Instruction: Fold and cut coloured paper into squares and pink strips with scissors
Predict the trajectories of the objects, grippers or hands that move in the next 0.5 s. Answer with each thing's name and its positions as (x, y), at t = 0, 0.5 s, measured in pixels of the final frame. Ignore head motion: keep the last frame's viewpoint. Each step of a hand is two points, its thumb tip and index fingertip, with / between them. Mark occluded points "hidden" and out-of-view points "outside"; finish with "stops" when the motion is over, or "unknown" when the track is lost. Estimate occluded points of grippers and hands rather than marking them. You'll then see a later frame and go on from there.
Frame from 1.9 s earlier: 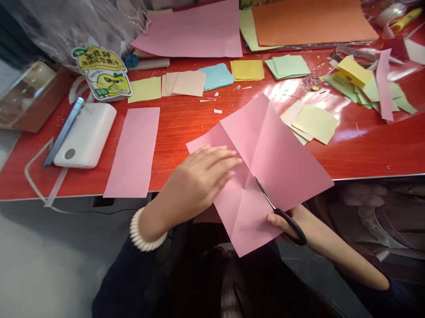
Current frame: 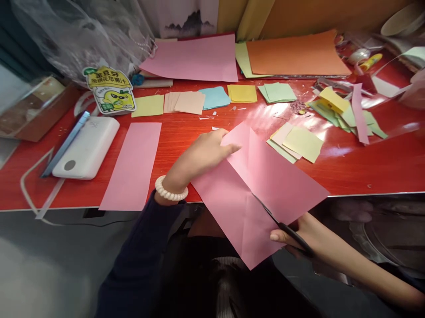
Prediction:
creased pink paper sheet: (254, 191) (266, 193)
black-handled scissors: (282, 226) (292, 226)
left hand: (241, 145)/(230, 147) (253, 150)/(237, 149)
right hand: (264, 238)/(288, 242) (276, 232)/(283, 225)

